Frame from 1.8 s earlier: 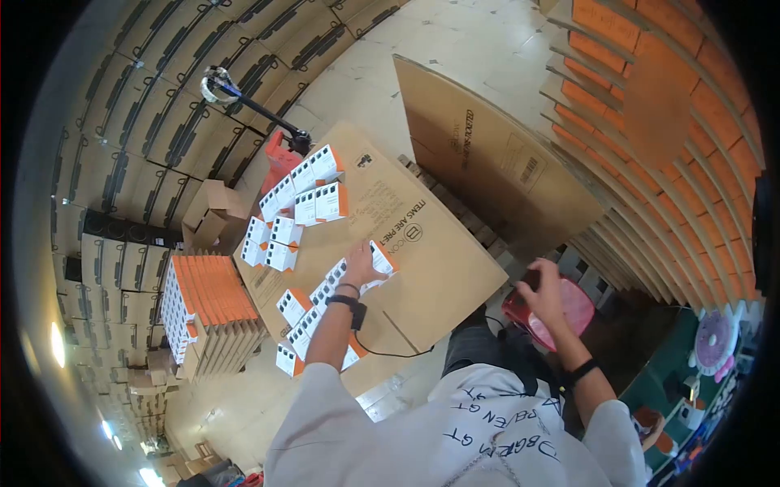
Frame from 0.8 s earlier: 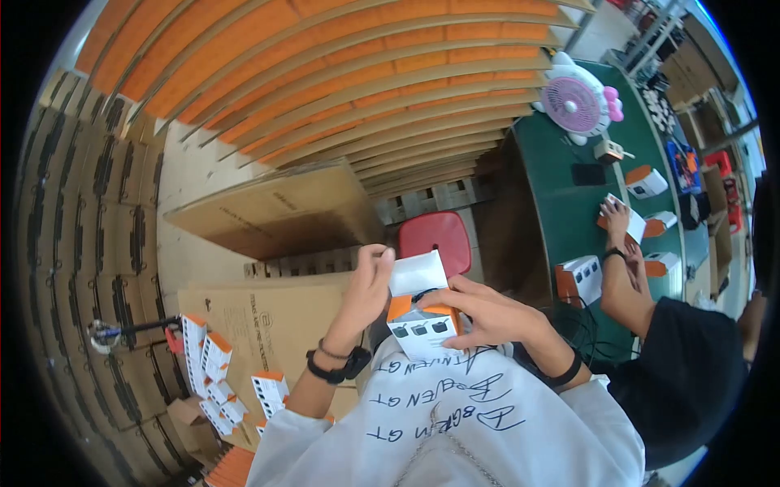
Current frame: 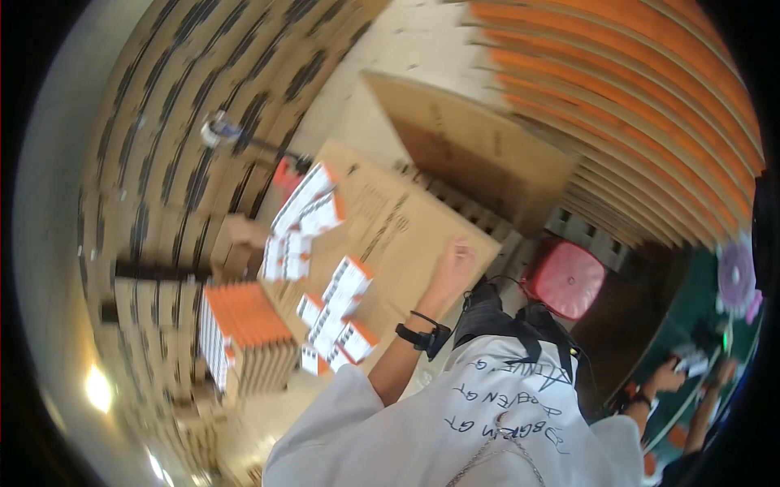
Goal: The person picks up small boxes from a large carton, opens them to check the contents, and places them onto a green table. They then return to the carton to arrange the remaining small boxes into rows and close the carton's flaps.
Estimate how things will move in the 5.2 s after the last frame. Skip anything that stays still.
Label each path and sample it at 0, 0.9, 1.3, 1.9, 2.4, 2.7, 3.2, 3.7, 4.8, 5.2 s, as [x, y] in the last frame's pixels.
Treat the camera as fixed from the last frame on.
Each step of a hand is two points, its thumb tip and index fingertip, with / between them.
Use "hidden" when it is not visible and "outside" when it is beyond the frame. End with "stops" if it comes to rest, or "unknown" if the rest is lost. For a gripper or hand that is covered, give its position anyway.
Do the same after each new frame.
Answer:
small white and orange box: [353, 275] [510, 300] [529, 343] [559, 292] [660, 424] hidden hidden hidden hidden hidden
small white and orange box: [340, 301] [340, 301] [340, 301] [340, 301] [340, 301] [340, 301] [345, 291] [511, 268] [665, 338] hidden
left hand: [470, 257]/[461, 242] [492, 322]/[494, 257] [572, 305]/[581, 297] [611, 284]/[611, 272] [560, 252]/[562, 244] [397, 241]/[380, 236] [370, 297]/[337, 293] [497, 305]/[459, 239] [597, 275]/[597, 263] [369, 285]/[343, 289]
right hand: [678, 352]/[680, 367] [502, 322]/[527, 258] [555, 381]/[592, 311] [604, 344]/[643, 322] [659, 419]/[656, 436] [662, 405]/[655, 428] [579, 261]/[592, 248] [507, 288]/[547, 235] [656, 348]/[668, 358] [648, 351]/[660, 370]

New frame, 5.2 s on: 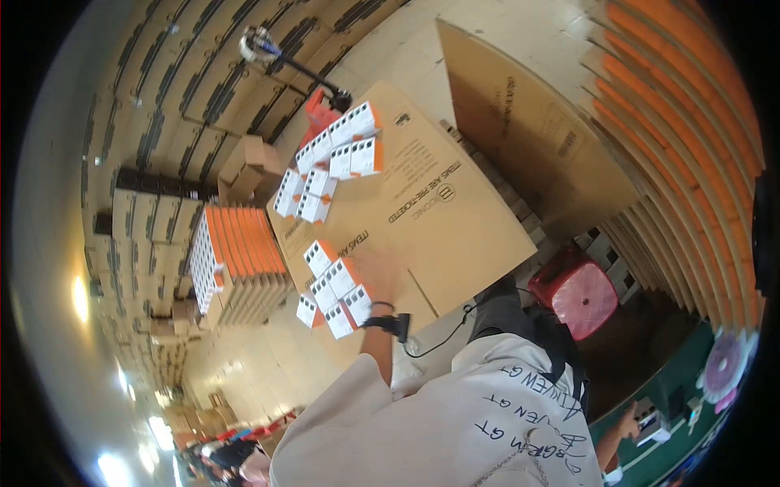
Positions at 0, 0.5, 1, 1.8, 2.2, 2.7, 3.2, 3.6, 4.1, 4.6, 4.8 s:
small white and orange box: [358, 303] [419, 290] [634, 361] [633, 391] [657, 386] [623, 457] hidden hidden hidden hidden hidden
small white and orange box: [340, 278] [340, 278] [340, 278] [340, 278] [340, 278] [340, 278] [340, 278] [361, 265] [587, 306] [608, 407] [619, 415]
left hand: [396, 251]/[366, 249] [436, 280]/[396, 269] [596, 353]/[619, 323] [624, 328]/[626, 307] [646, 331]/[643, 325] [635, 318]/[633, 311] [385, 245]/[355, 238] [380, 268]/[347, 258] [563, 328]/[558, 244] [599, 373]/[617, 364] [600, 392]/[624, 382]
right hand: [633, 398]/[635, 420] [547, 303]/[577, 273] [593, 375]/[653, 322] [600, 384]/[638, 366] [628, 383]/[648, 388] [614, 448]/[607, 460] [608, 325]/[617, 315] [538, 289]/[548, 271] [575, 320]/[626, 278] [583, 414]/[647, 378] [594, 416]/[656, 386]

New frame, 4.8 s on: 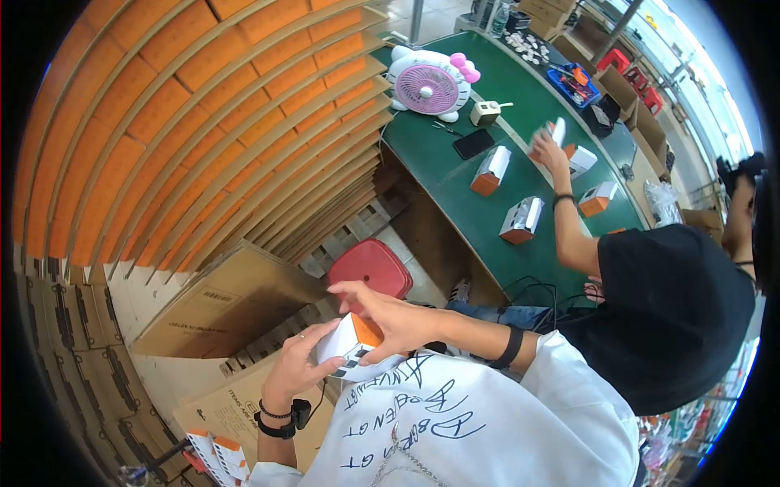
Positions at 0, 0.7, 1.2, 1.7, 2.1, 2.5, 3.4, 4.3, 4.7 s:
small white and orange box: [349, 346] [350, 337] [463, 199] hidden hidden hidden hidden hidden hidden
small white and orange box: outside outside outside outside outside outside outside [282, 452] [278, 465]
small white and orange box: outside outside outside outside outside outside outside [281, 476] outside
left hand: [339, 357]/[338, 324] [309, 298]/[309, 291] [319, 269]/[322, 260] [280, 474]/[283, 482] outside outside outside [356, 481]/outside [356, 480]/outside
right hand: [367, 360]/[335, 287] [378, 352]/[358, 312] [463, 215]/[485, 209] [361, 269]/[354, 248] [276, 465]/[252, 469] outside outside [302, 474]/[269, 459] [300, 481]/[270, 483]

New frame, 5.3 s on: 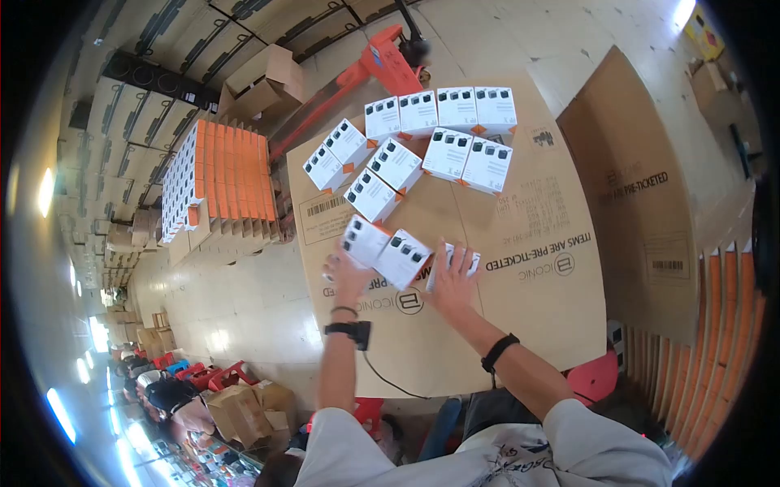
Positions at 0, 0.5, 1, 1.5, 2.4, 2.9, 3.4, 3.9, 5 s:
small white and orange box: [455, 268] [487, 265] [610, 423] outside hidden hidden hidden hidden hidden
small white and orange box: [402, 258] [441, 265] [618, 391] outside hidden hidden hidden hidden hidden
small white and orange box: [363, 241] [396, 265] [480, 271] outside hidden hidden hidden outside hidden
small white and orange box: [340, 268] [382, 300] [461, 312] hidden hidden hidden hidden outside hidden
small white and orange box: [487, 166] [487, 166] [487, 166] [487, 166] [487, 166] [490, 155] [556, 254] [586, 458] hidden
small white and orange box: [447, 153] [447, 153] [447, 153] [447, 153] [447, 153] [446, 154] [516, 246] [608, 452] hidden
small white and orange box: [396, 164] [396, 164] [396, 164] [396, 164] [396, 164] [395, 164] [470, 230] [638, 431] hidden
small white and orange box: [370, 196] [370, 196] [370, 196] [370, 196] [370, 196] [376, 200] [441, 261] [617, 435] hidden
left hand: [377, 272]/[336, 245] [419, 293]/[363, 273] [479, 300]/[449, 257] outside [611, 243]/[602, 225] [406, 194]/[361, 160] [475, 266]/[442, 223] [622, 448]/[645, 415] [611, 251]/[605, 227]
right hand: [429, 297]/[444, 240] [464, 295]/[467, 244] [596, 414]/[632, 405] outside [650, 378]/[661, 365] [464, 188]/[479, 132] [532, 280]/[549, 229] [604, 456]/[598, 470] [664, 394]/[679, 385]

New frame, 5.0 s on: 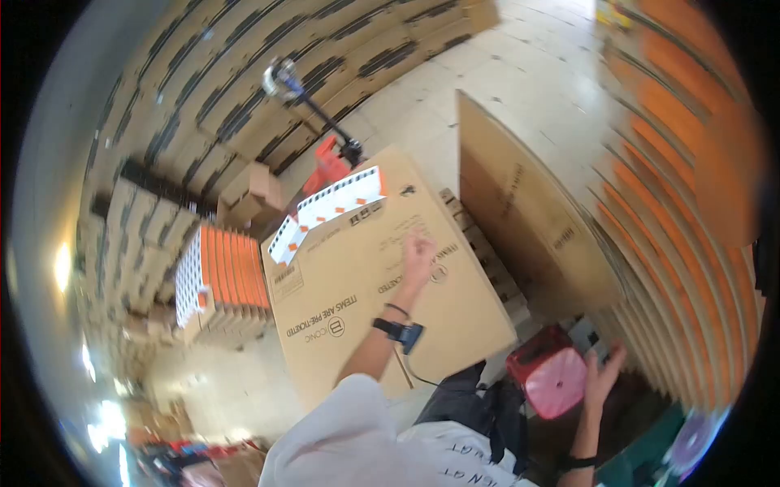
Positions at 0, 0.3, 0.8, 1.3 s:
small white and orange box: [280, 250] [278, 248] [281, 239] [310, 321]
small white and orange box: [290, 233] [292, 229] [296, 230] [334, 317]
small white and orange box: [308, 213] [308, 213] [309, 216] [354, 302]
small white and orange box: [325, 203] [325, 203] [331, 206] [384, 298]
small white and orange box: [345, 195] [345, 195] [359, 193] [422, 294]
small white and orange box: [368, 185] [368, 185] [384, 176] [456, 282]
left hand: [432, 245]/[422, 230] [291, 226]/[277, 225] [291, 226]/[279, 227] [330, 312]/[312, 300]
right hand: [592, 358]/[614, 343] [386, 204]/[388, 179] [351, 183]/[353, 173] [420, 280]/[423, 262]

